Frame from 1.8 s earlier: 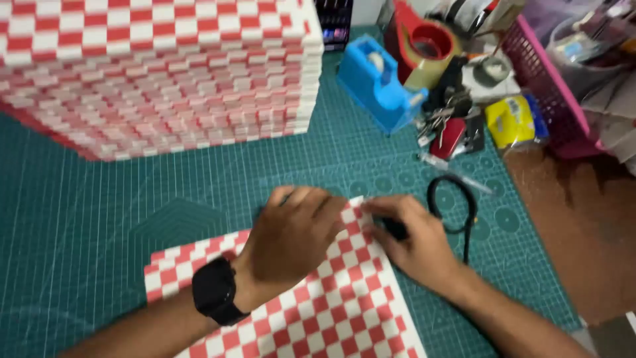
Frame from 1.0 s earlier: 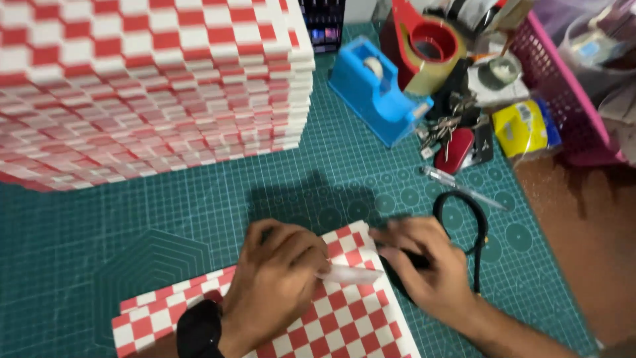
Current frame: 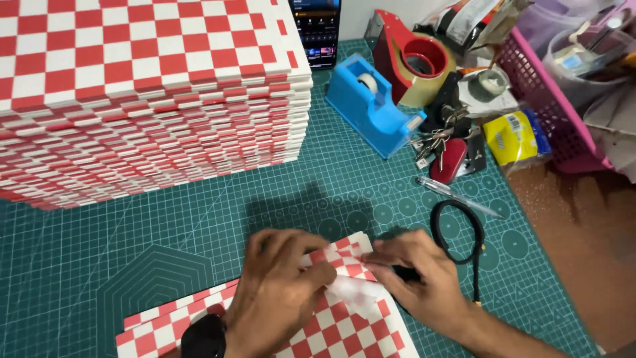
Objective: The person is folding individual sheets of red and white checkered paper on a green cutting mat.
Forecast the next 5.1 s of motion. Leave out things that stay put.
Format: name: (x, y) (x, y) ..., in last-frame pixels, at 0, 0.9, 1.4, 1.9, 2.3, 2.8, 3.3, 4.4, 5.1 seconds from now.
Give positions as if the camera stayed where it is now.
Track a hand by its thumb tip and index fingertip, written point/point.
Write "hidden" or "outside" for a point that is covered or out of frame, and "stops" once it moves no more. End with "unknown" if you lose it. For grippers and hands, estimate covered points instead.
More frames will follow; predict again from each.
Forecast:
thin stack of red and white checkered paper sheets: (323, 324) (322, 325) (322, 325) (318, 330) (320, 331) (320, 333) (319, 328) (319, 335) (316, 339)
right hand: (370, 271)/(376, 246) (377, 273)/(382, 253) (369, 260)/(375, 238) (364, 265)/(372, 235) (373, 257)/(375, 229) (375, 268)/(378, 246) (367, 261)/(372, 236) (375, 261)/(380, 222) (378, 262)/(398, 243)

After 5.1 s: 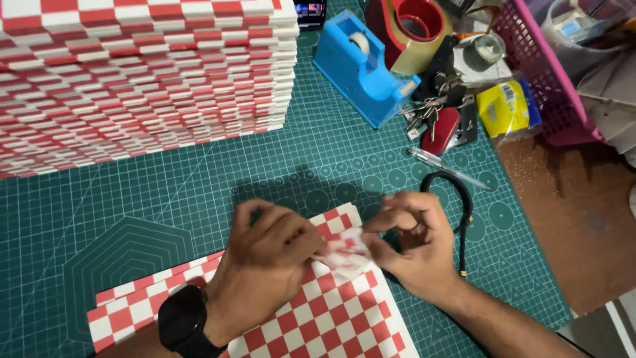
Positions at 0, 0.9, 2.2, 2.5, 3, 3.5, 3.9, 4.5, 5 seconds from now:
left hand: (305, 242)/(320, 254) (314, 252)/(322, 251) (317, 246)/(318, 254) (310, 252)/(322, 250) (315, 250)/(321, 252) (302, 249)/(321, 243) (314, 249)/(324, 250) (303, 253)/(318, 250) (308, 252)/(318, 253)
right hand: (367, 233)/(389, 212) (372, 229)/(372, 221) (354, 225)/(359, 199) (364, 237)/(369, 225) (356, 230)/(359, 204) (354, 229)/(357, 197) (371, 233)/(370, 233) (359, 233)/(365, 217) (353, 228)/(359, 208)

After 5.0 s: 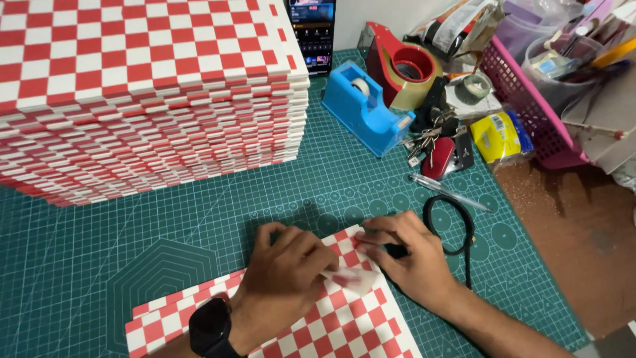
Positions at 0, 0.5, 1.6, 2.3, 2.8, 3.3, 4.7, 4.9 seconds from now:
left hand: (320, 269)/(329, 269) (326, 269)/(331, 259) (328, 272)/(334, 252) (327, 271)/(330, 272) stops
right hand: (361, 247)/(366, 228) (361, 246)/(364, 221) (361, 250)/(368, 214) (363, 252)/(367, 226) (362, 251)/(367, 223) (360, 252)/(368, 216) (361, 250)/(363, 219) (362, 261)/(365, 251)

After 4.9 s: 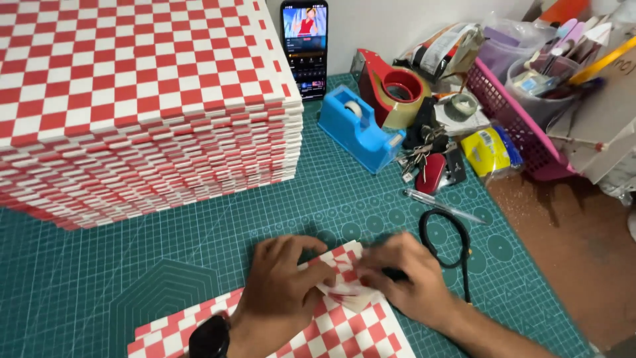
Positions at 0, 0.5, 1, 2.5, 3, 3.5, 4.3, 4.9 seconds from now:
thin stack of red and white checkered paper sheets: (318, 328) (334, 298) (317, 325) (317, 332) stops
left hand: (309, 283)/(326, 285) (309, 283)/(329, 287) (319, 285)/(332, 268) (318, 280)/(331, 280) (318, 287)/(333, 284) (318, 286)/(329, 289) stops
right hand: (359, 275)/(362, 265) (359, 267)/(359, 242) (360, 263)/(360, 237) (366, 261)/(366, 245) (363, 271)/(366, 261) (357, 266)/(358, 246) (363, 267)/(362, 252) (363, 266)/(360, 247)

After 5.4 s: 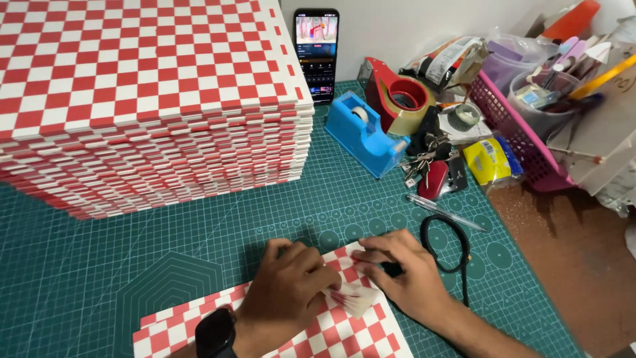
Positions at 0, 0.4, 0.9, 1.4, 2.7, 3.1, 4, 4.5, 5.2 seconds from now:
right hand: (360, 266)/(359, 241) (371, 261)/(367, 246) (372, 272)/(374, 267) (366, 264)/(360, 246) (363, 266)/(361, 245) (363, 264)/(363, 235) (358, 268)/(358, 243) (371, 260)/(370, 243) (375, 260)/(370, 248)

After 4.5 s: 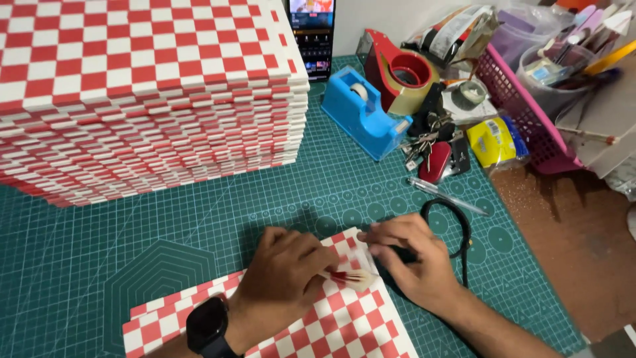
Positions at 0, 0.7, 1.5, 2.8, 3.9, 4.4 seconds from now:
left hand: (319, 271)/(333, 268) (318, 274)/(334, 270) (316, 271)/(331, 266) (321, 277)/(333, 264) (310, 270)/(323, 274) (314, 267)/(325, 281)
right hand: (372, 248)/(371, 231) (376, 249)/(371, 236) (360, 253)/(360, 218) (361, 256)/(363, 230) (358, 268)/(365, 255) (362, 257)/(367, 239)

